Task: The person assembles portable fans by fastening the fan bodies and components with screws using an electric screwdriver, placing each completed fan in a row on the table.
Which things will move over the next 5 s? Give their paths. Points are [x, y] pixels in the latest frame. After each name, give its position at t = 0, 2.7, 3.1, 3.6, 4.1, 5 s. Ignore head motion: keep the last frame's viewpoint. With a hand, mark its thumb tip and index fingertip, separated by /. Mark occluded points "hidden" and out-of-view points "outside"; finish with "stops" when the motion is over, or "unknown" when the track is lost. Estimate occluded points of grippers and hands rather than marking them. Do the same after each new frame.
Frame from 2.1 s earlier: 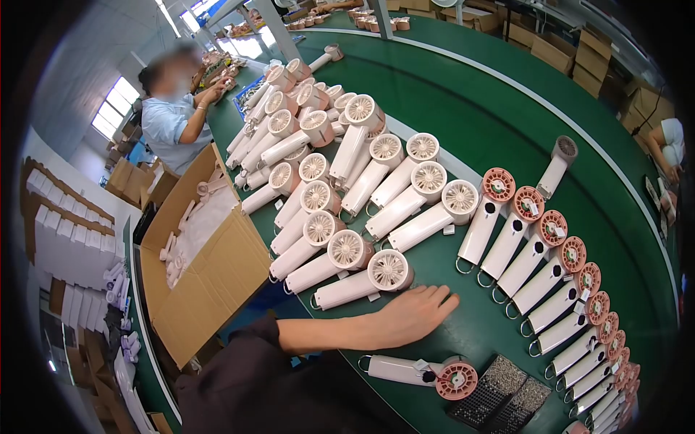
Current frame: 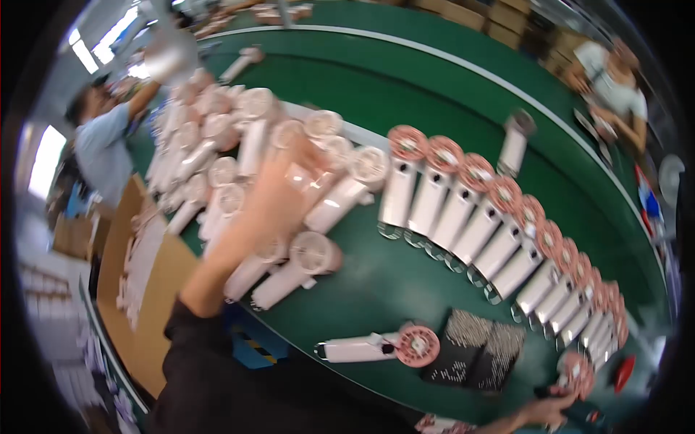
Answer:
teal electric screwdriver: [580, 411] hidden [579, 395] [574, 403] [563, 413] [555, 422]
right hand: [575, 390]/[570, 393] [588, 368]/[578, 366] [579, 371]/[573, 366] [579, 379]/[571, 375] [571, 389]/[570, 386] [567, 402]/[561, 395]

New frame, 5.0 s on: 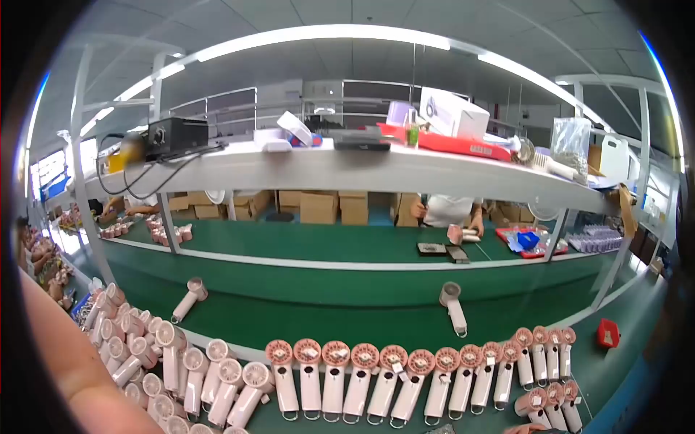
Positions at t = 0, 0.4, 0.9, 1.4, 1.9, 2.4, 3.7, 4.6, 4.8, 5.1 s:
teal electric screwdriver: outside outside [544, 421] [548, 421] [536, 424] [523, 427] [534, 416] outside outside outside
pink handheld fan with white grille: [454, 308] [454, 308] [454, 308] [454, 308] [476, 301] [441, 294] outside outside stops
left hand: [288, 197]/[247, 73] [318, 393]/[292, 313] [251, 411]/[248, 405] [461, 348]/[454, 342] [489, 313]/[471, 306] [438, 322]/[419, 302] outside outside outside outside
right hand: [529, 423]/[520, 426] [526, 425]/[532, 420] [527, 412]/[537, 405] [527, 410]/[535, 405] [527, 408]/[520, 415] [521, 414]/[526, 418] [516, 407]/[514, 402] [528, 431]/[530, 425] outside outside

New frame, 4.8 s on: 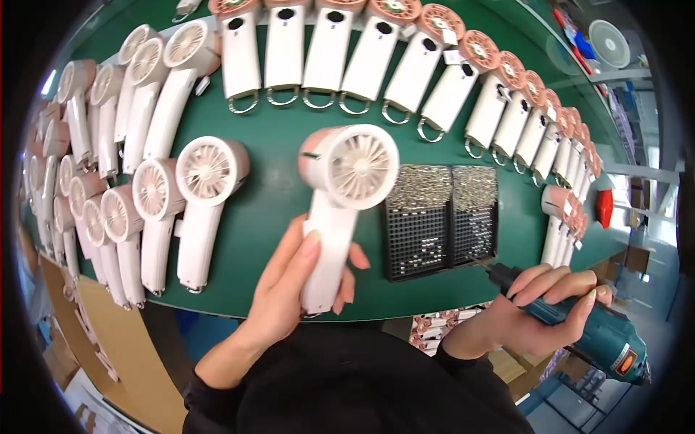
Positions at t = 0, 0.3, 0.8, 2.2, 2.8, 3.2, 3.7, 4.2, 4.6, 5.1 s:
teal electric screwdriver: [581, 325] [555, 324] [567, 308] [554, 335] [563, 323] [550, 324] [530, 368] [446, 361] [453, 361] [467, 374]
pink handheld fan with exposed wiring: [340, 206] [331, 203] [328, 232] [327, 273] [325, 274] [327, 277] [328, 272] [325, 272] stops
left hand: [313, 236]/[339, 222] [303, 218]/[340, 225] [313, 277]/[297, 228] [283, 306]/[324, 279] [292, 309]/[315, 282] [284, 315]/[323, 284] [279, 313]/[322, 284] [286, 311]/[322, 282] [282, 312]/[318, 282] [284, 312]/[316, 281]
right hand: [593, 305]/[602, 281] [560, 302]/[575, 277] [560, 282]/[575, 263] [574, 326]/[590, 294] [569, 318]/[584, 281] [573, 316]/[586, 280] [558, 396]/[589, 345] [435, 339]/[479, 299] [395, 316]/[450, 288] outside/[489, 279]

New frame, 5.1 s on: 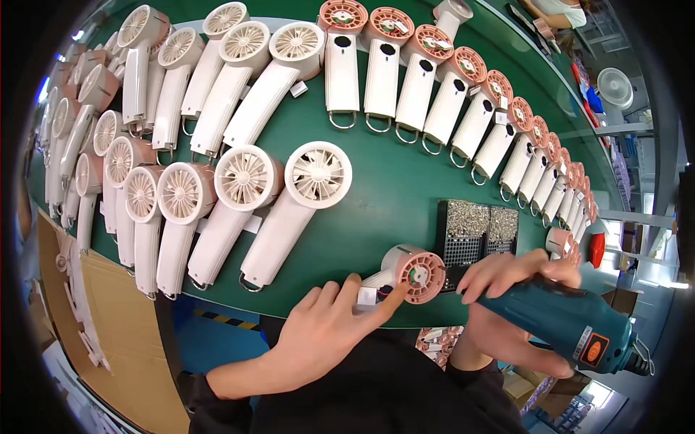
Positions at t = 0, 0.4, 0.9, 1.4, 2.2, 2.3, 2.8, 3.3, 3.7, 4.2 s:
teal electric screwdriver: [548, 315] [551, 316] [548, 315] [564, 329] [588, 284] [587, 282] [583, 293] [579, 318] [570, 330] [579, 318]
pink handheld fan with exposed wiring: [394, 280] [394, 282] [395, 280] [396, 278] [378, 288] [378, 288] [378, 288] [378, 288] [378, 288] hidden
pink handheld fan with white grille: [451, 17] [451, 17] [451, 17] [451, 17] [451, 17] [545, 65] [551, 31] [374, 219] [352, 220] [342, 218]
left hand: [355, 314]/[399, 285] [351, 314]/[400, 286] [351, 314]/[398, 285] [356, 312]/[395, 283] [529, 78]/[515, 58] [523, 68]/[500, 50] [559, 30]/[538, 6] [385, 260]/[381, 220] [370, 280]/[377, 255] [465, 276]/[470, 269]
right hand: [546, 374]/[555, 264] [565, 383]/[548, 272] [567, 389]/[546, 270] [579, 402]/[586, 296] [601, 311]/[598, 266] [600, 309]/[596, 265] [596, 322]/[595, 279] [596, 348]/[598, 297] [590, 366]/[594, 307] [602, 353]/[605, 301]

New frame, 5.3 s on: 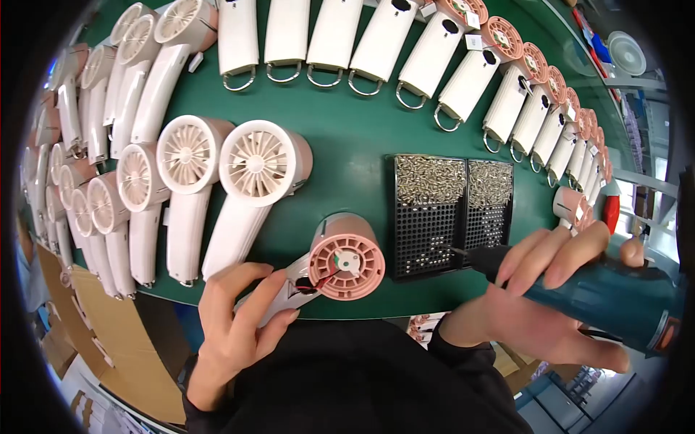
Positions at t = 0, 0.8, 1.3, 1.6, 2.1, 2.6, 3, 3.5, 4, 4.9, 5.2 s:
teal electric screwdriver: [586, 295] [573, 270] [567, 254] [566, 249] [569, 256] [577, 273] [509, 397] [391, 414] [277, 395] [582, 329] [587, 300]
pink handheld fan with exposed wiring: [320, 271] [328, 271] [328, 272] [328, 272] [331, 273] [334, 266] [337, 268] [335, 268] [340, 267] [330, 266] [323, 267]
left hand: [293, 307]/[281, 275] [302, 307]/[308, 272] [302, 305]/[303, 264] [302, 305]/[300, 263] [301, 305]/[302, 263] [292, 304]/[317, 275] [286, 306]/[334, 279] [286, 306]/[328, 278] [294, 312]/[324, 282] [294, 310]/[334, 276] [298, 305]/[324, 269]
right hand: [611, 377]/[634, 237] [605, 363]/[607, 218] [605, 338]/[595, 192] [604, 339]/[588, 182] [599, 264]/[588, 195] [617, 276]/[612, 216] unknown

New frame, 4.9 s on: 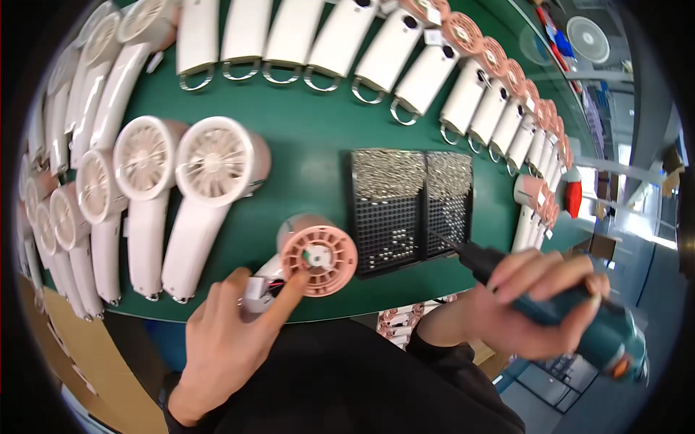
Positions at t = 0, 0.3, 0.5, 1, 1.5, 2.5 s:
teal electric screwdriver: [559, 306] [559, 279] [559, 270] [559, 267] [565, 274] [454, 362]
left hand: [262, 316]/[298, 277] [265, 310]/[287, 271] [264, 308]/[285, 270] [269, 308]/[287, 273] [269, 311]/[293, 273] [261, 313]/[298, 274]
right hand: [593, 318]/[598, 281] [577, 266]/[578, 242] [570, 252]/[574, 233] [569, 244]/[567, 230] [580, 258]/[580, 238] outside/[520, 328]

